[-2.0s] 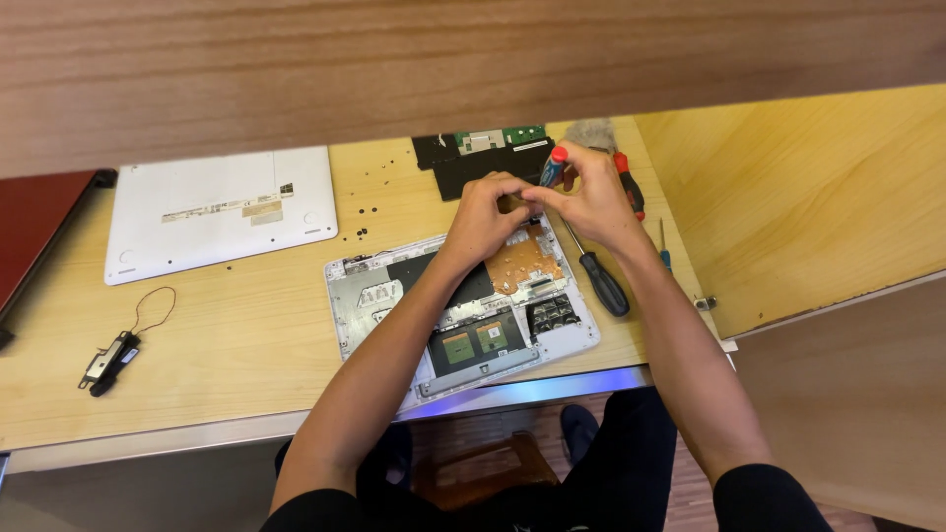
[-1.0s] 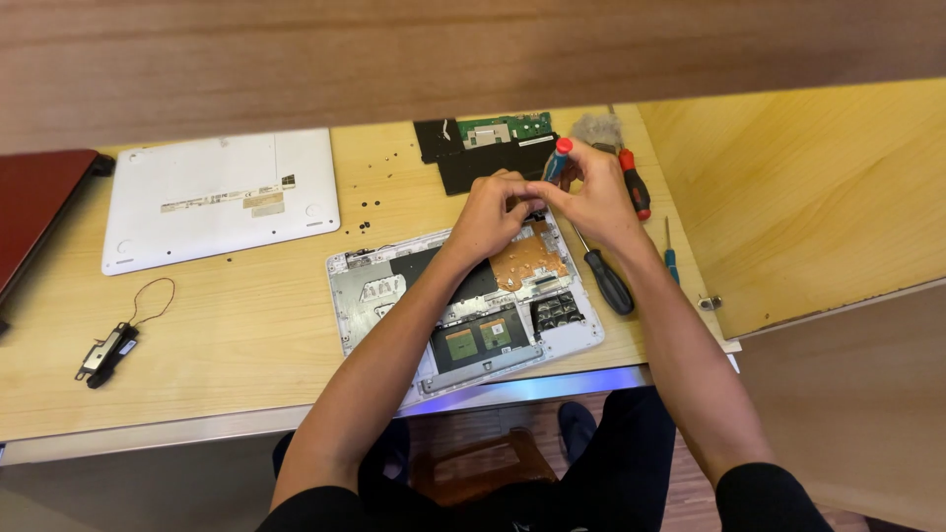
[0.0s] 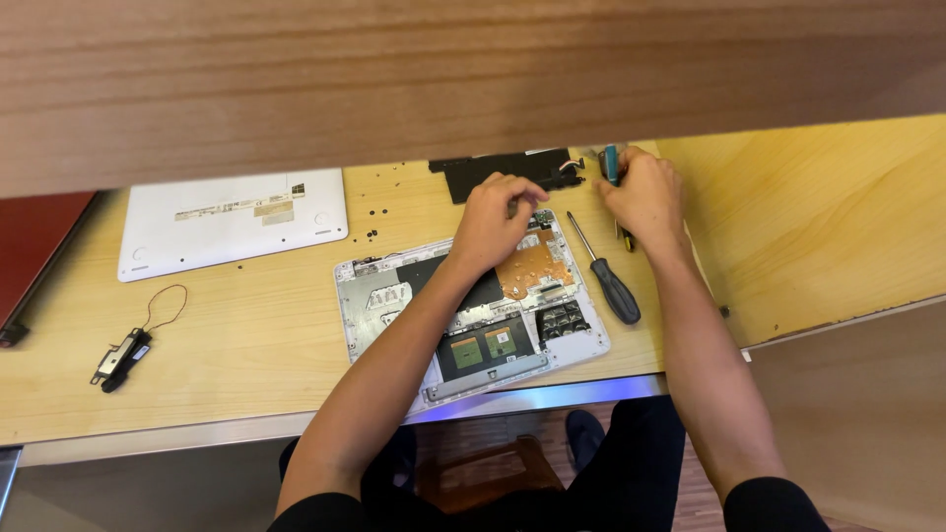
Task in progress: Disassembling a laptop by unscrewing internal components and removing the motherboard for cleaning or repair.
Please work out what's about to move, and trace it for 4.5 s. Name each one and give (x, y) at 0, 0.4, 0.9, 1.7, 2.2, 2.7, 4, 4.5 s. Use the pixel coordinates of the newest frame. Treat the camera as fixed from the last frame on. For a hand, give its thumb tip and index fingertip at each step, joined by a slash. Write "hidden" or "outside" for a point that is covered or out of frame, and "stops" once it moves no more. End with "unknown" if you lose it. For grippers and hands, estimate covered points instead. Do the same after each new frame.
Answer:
teal precision screwdriver with red cap: (610, 167) (600, 191) stops
fluffy dusting brush with black handle: (621, 225) (618, 189) (610, 198) (616, 161) (588, 181) (578, 226) (588, 218) (588, 205)
left hand: (525, 202)/(545, 201) (532, 217)/(537, 224) (540, 225)/(547, 221) (536, 218)/(544, 214) (507, 200)/(517, 207) (513, 206)/(528, 210) stops
right hand: (600, 183)/(614, 176) (619, 176)/(633, 177) (627, 184)/(621, 175) (624, 160)/(619, 137) (577, 188)/(569, 151) (556, 244)/(549, 244) (557, 234)/(556, 232) (561, 215)/(560, 217)

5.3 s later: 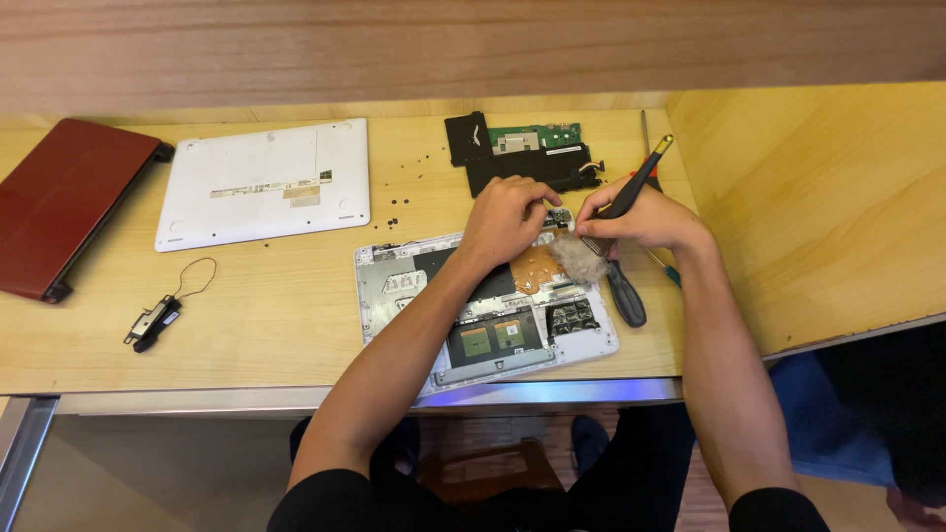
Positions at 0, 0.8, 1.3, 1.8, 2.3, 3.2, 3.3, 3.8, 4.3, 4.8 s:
fluffy dusting brush with black handle: (610, 216) (607, 189) (605, 195) (595, 208) (599, 195) (599, 202) (601, 201) (597, 199) (591, 216) (595, 202)
left hand: (541, 202)/(556, 208) (534, 200)/(567, 178) (540, 201)/(569, 171) (544, 208)/(566, 187) (542, 203)/(561, 193) (543, 211)/(558, 205) (541, 212)/(558, 205) (539, 215)/(557, 205) (533, 216)/(553, 196) (538, 215)/(555, 208)
right hand: (578, 235)/(577, 231) (577, 210)/(574, 194) (574, 205)/(571, 191) (563, 229)/(565, 228) (568, 201)/(566, 200) (564, 219)/(563, 213) (565, 222)/(565, 218) (565, 206)/(565, 197) (564, 245)/(562, 236) (568, 215)/(567, 207)

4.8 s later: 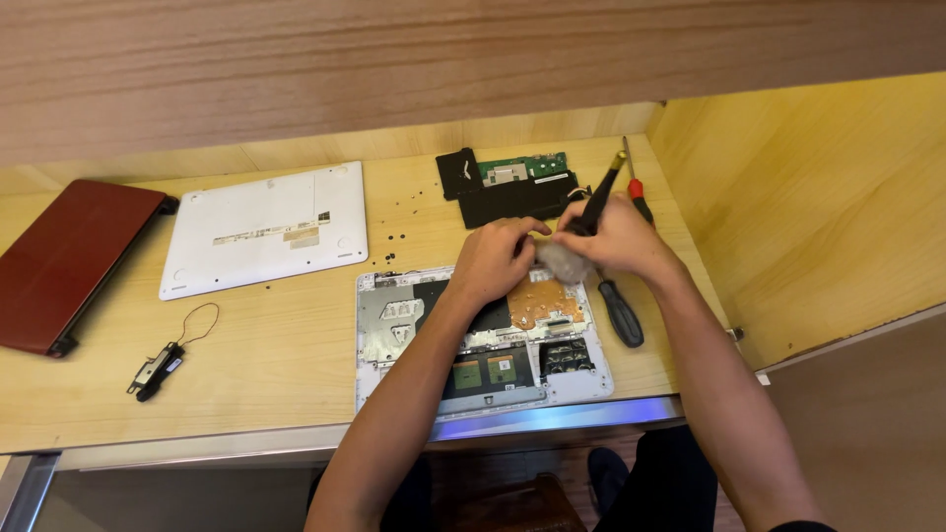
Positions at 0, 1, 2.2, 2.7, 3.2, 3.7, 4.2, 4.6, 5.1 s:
fluffy dusting brush with black handle: (582, 225) (614, 193) (651, 174) stops
black L-shaped laptop battery: (506, 198) (509, 199) (514, 185) (454, 154) (387, 157) (382, 162) (398, 173) (400, 180) (417, 190)
green motherboard: (522, 170) (522, 170) (522, 170) (522, 170) (534, 183) (532, 183) (534, 184) (542, 177) (538, 186)
left hand: (529, 241)/(545, 233) (468, 208)/(461, 196) (482, 203)/(434, 159) (432, 175)/(407, 152) (368, 177)/(347, 158) (362, 192)/(309, 167) (372, 200)/(329, 166) (376, 200)/(334, 166) (388, 190)/(350, 190)
right hand: (558, 239)/(556, 231) (585, 197)/(592, 195) (575, 200)/(579, 168) (560, 188)/(579, 136) (571, 208)/(582, 184) (563, 219)/(574, 170) (560, 220)/(569, 173) (563, 219)/(577, 161) (567, 197)/(586, 164)

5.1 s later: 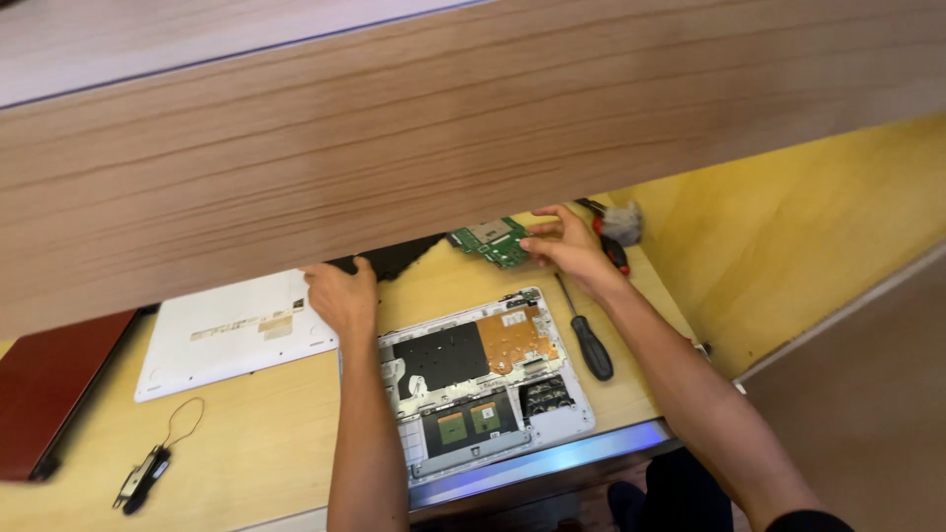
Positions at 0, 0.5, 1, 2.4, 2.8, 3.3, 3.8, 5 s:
green motherboard: (495, 239) (494, 236) (508, 242) (544, 390) (505, 366) (510, 366) (477, 362) (470, 326)
left hand: (356, 263)/(320, 268) (339, 263)/(308, 267) (337, 262)/(313, 267) (509, 382)/(500, 331) (525, 401)/(515, 352) (550, 447)/(521, 356) (520, 432)/(453, 328) (499, 379)/(487, 332)
right hand: (522, 246)/(535, 213) (525, 240)/(534, 222) (542, 246)/(544, 219) (620, 408)/(629, 378) (571, 396)/(566, 360) (576, 389)/(573, 355) (560, 408)/(529, 340) (541, 401)/(530, 377)

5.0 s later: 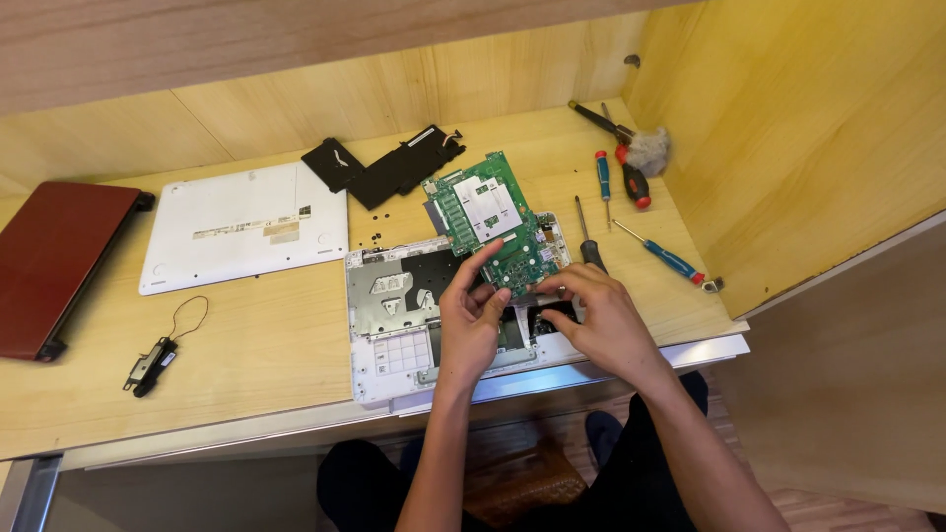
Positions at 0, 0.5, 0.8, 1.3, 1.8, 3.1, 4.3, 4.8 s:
green motherboard: (491, 223) (492, 227) (517, 234) (548, 249) (549, 253) (538, 248) (542, 244) (529, 249)
left hand: (506, 292)/(498, 243) (503, 296)/(495, 250) (527, 301)/(511, 246) (547, 321)/(541, 256) (548, 326)/(545, 261) (539, 321)/(541, 259) (550, 280)/(476, 221) (530, 296)/(466, 232)
right hand: (546, 316)/(538, 292) (547, 312)/(543, 295) (551, 293)/(549, 282) (549, 286)/(548, 278) (555, 286)/(550, 271) (577, 297)/(592, 266) (575, 301)/(595, 275) (563, 309)/(576, 282)

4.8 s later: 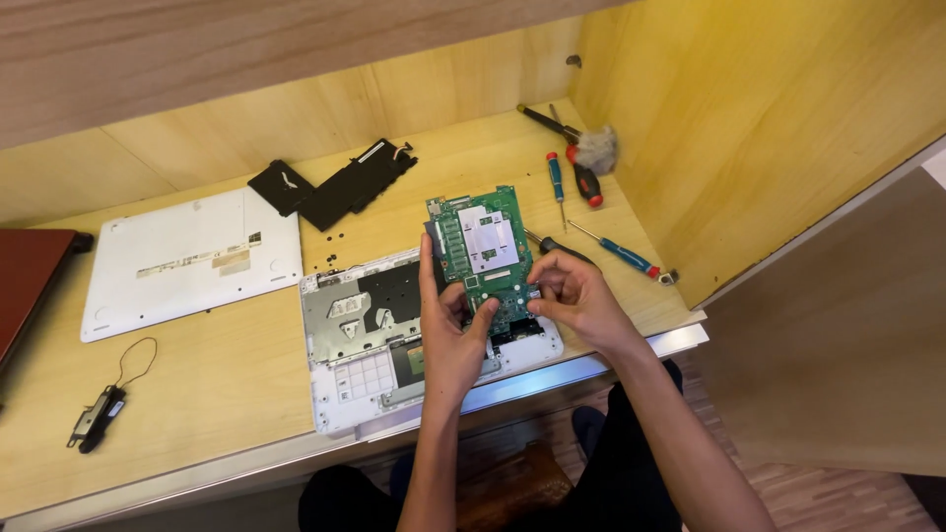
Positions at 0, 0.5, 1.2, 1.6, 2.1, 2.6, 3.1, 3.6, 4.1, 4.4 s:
left hand: (489, 301)/(418, 243) (497, 308)/(453, 247) (493, 293)/(437, 263) (502, 304)/(438, 268) (499, 291)/(440, 261) (498, 291)/(437, 266) (510, 299)/(435, 256) (499, 299)/(440, 259) (504, 295)/(446, 244) (499, 294)/(441, 249)
right hand: (525, 311)/(535, 283) (519, 292)/(530, 248) (510, 294)/(511, 261) (508, 289)/(511, 266) (516, 287)/(514, 259) (509, 287)/(514, 258) (514, 288)/(515, 253) (508, 293)/(513, 261) (511, 288)/(516, 271) (504, 292)/(512, 272)

